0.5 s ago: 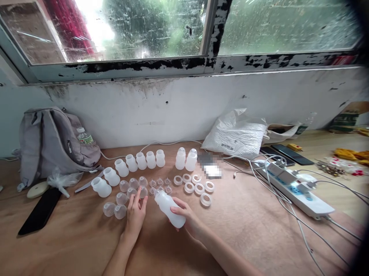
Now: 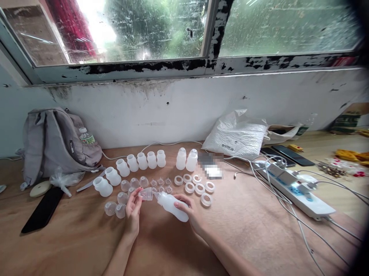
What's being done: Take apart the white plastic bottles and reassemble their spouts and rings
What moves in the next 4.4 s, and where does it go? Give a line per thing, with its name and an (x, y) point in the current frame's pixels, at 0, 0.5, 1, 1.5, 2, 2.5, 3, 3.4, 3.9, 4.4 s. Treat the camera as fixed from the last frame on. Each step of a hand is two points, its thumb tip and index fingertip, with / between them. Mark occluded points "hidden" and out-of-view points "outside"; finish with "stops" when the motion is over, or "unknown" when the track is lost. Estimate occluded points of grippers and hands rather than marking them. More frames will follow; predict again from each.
white plastic bottle: (175, 207) (173, 213) (171, 217) (168, 222) (167, 223) (170, 204) (165, 208) (169, 161) stops
white ring with clear spout: (161, 198) (157, 205) (156, 210) (154, 216) (153, 217) (160, 188) (172, 193) (174, 152) (171, 151) (171, 151)
clear dome cap: (146, 195) (151, 202) (152, 210) (152, 216) (151, 217) (158, 185) (173, 189) (174, 150) (171, 148) (171, 149)
left hand: (141, 196)/(140, 188) (146, 202)/(145, 195) (148, 203)/(149, 198) (146, 211)/(149, 210) (146, 212)/(149, 211) (162, 209)/(158, 193) (167, 216)/(164, 198) (157, 206)/(156, 196) (158, 209)/(163, 204) (163, 210)/(168, 206)
right hand: (175, 202)/(172, 200) (170, 210)/(168, 205) (169, 213)/(166, 210) (170, 212)/(163, 214) (169, 214)/(164, 217) (178, 201)/(173, 198) (171, 200)/(171, 184) (170, 156)/(171, 149) (168, 152)/(170, 147) (188, 182)/(188, 182)

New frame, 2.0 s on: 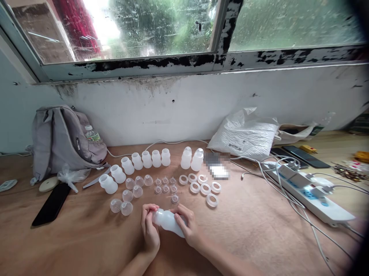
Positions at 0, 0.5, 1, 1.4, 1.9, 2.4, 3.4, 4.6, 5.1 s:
white plastic bottle: (172, 222) (175, 205) (169, 209) (174, 161) (173, 159) stops
white ring with clear spout: (158, 216) (165, 187) (177, 192) (179, 150) (176, 149) stops
clear dome cap: (156, 215) (163, 184) (178, 189) (180, 149) (176, 147) stops
white screw ring: (195, 188) (195, 188) (195, 188) (195, 188) (195, 188) (194, 188) (179, 204) stops
clear silicone spout: (175, 199) (175, 199) (175, 199) (175, 199) (175, 199) (174, 198) (179, 204) (181, 207) (181, 207)
left hand: (151, 210)/(154, 210) (168, 208)/(163, 192) (172, 215)/(170, 198) (162, 204)/(161, 195) (163, 208)/(168, 203) (168, 209)/(173, 205) (173, 203)/(175, 198) (182, 211)/(185, 205) (181, 211)/(185, 205)
right hand: (174, 213)/(169, 216) (184, 201)/(178, 197) (177, 200)/(177, 184) (175, 155)/(177, 148) (172, 151)/(174, 146) (194, 181)/(193, 182) (183, 210)/(179, 199) (185, 207)/(187, 204) (185, 206)/(187, 204)

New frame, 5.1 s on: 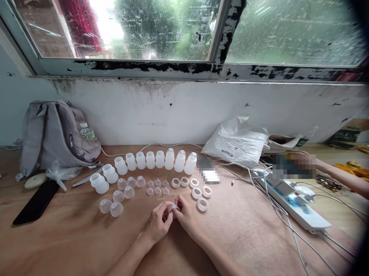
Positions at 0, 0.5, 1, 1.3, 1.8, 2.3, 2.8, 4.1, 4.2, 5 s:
white plastic bottle: (160, 159) (160, 159) (160, 159) (159, 159) (173, 190) (173, 221) (171, 222) (172, 197) stops
white screw ring: (172, 208) (167, 204) (156, 195) (147, 191) (149, 195) (162, 201) (161, 199) (156, 194) stops
clear silicone spout: (171, 209) (166, 206) (154, 198) (144, 191) (146, 194) (159, 197) (158, 195) (151, 193) stops
left hand: (171, 214)/(175, 208) (167, 206)/(168, 201) (152, 192)/(155, 191) (143, 189)/(144, 190) (146, 191)/(148, 192) (159, 197)/(161, 196) (161, 197)/(161, 193) (151, 192)/(153, 188) (152, 194)/(152, 187) (157, 197)/(156, 188)
right hand: (176, 208)/(178, 207) (172, 205)/(169, 202) (168, 182)/(165, 173) (160, 161)/(160, 154) (181, 180)/(182, 177) (168, 204)/(171, 195) (168, 204)/(170, 202) (176, 203)/(176, 189) (176, 201)/(177, 188) (176, 197)/(177, 191)

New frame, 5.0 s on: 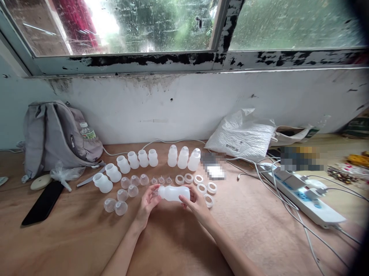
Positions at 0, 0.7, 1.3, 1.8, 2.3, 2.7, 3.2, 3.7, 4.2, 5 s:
white plastic bottle: (178, 194) (179, 200) (170, 209) (172, 200) (184, 190) (183, 193) (176, 198) (174, 208) (174, 208) (162, 171)
clear dome cap: (133, 191) (133, 191) (133, 191) (133, 191) (134, 190) (149, 191) (156, 197) (158, 208) (158, 208) (154, 159)
white screw ring: (162, 192) (164, 197) (156, 205) (157, 197) (169, 182) (168, 188) (160, 197) (160, 207) (160, 208) (156, 162)
clear silicone spout: (156, 192) (158, 197) hidden hidden (163, 179) (162, 186) (155, 197) hidden hidden hidden
left hand: (161, 196)/(160, 186) (166, 202)/(164, 191) (153, 192)/(154, 202) (152, 191)/(149, 184) (145, 192)/(145, 181) (143, 186)/(146, 184) (152, 191)/(156, 191) (153, 198)/(158, 204) (153, 198)/(159, 204) (161, 164)/(159, 157)
right hand: (181, 195)/(182, 189) (184, 190)/(185, 202) (172, 212)/(173, 204) (175, 200)/(176, 200) (189, 187)/(186, 189) (189, 190)/(185, 191) (180, 196)/(180, 198) (182, 201)/(179, 204) (181, 201)/(177, 204) (178, 200)/(177, 190)

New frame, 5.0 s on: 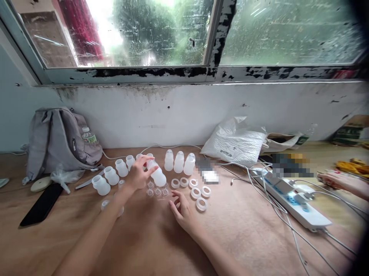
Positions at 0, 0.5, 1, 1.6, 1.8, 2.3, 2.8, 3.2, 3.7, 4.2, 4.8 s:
white plastic bottle: (157, 174) (159, 161) stops
clear dome cap: (150, 163) (159, 152) stops
white screw ring: (152, 165) (159, 154) stops
white screw ring: (175, 183) (175, 183) (175, 183) (175, 183) (176, 190) (164, 205) (165, 206) (163, 205) (170, 205) (171, 208) (173, 206)
clear silicone spout: (150, 192) (150, 192) (150, 192) (150, 193) (158, 201) (164, 204) (165, 206) (161, 207) (169, 205) (170, 208) (169, 204)
left hand: (156, 167)/(155, 160) (162, 157)/(162, 151) (160, 169)/(162, 165) (152, 195)/(151, 192) (160, 204)/(160, 200) (154, 199)/(158, 196) (163, 205)/(165, 205) (160, 200)/(161, 204) (167, 208)/(171, 202) (169, 213)/(172, 202) (166, 202)/(168, 199)
right hand: (172, 202)/(171, 193) (173, 202)/(171, 195) (174, 202)/(171, 198) (177, 196)/(174, 184) (177, 194)/(176, 192) (168, 213)/(164, 200) (167, 212)/(164, 202) (165, 208)/(163, 201) (170, 205)/(171, 204) (172, 207)/(173, 204) (168, 202)/(173, 203)

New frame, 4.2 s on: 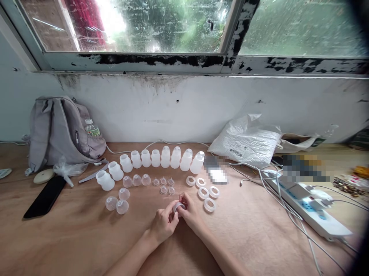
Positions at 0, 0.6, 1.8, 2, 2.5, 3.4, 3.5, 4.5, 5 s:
white plastic bottle: (156, 158) (156, 158) (156, 158) (157, 159) (168, 212) (169, 227) (169, 228) stops
white screw ring: (179, 208) (181, 207) (183, 199) (184, 198) (183, 194) (176, 202) (176, 203) (179, 208) (180, 209)
clear silicone spout: (177, 208) (176, 204) (178, 197) (179, 195) (181, 190) (178, 194) (178, 196) (182, 201) (183, 204)
left hand: (177, 213)/(180, 201) (174, 202)/(175, 198) (157, 158)/(157, 153) (158, 157)/(158, 156) (167, 197)/(167, 193) (169, 205)/(169, 188) (169, 205)/(170, 190) (172, 207)/(173, 191) (173, 208)/(173, 192)
right hand: (180, 207)/(181, 203) (176, 202)/(181, 203) (183, 197)/(182, 191) (183, 197)/(184, 192) (187, 193)/(182, 189) (182, 202)/(174, 196) (182, 203)/(176, 199) (185, 198)/(181, 200) (184, 199)/(184, 201)

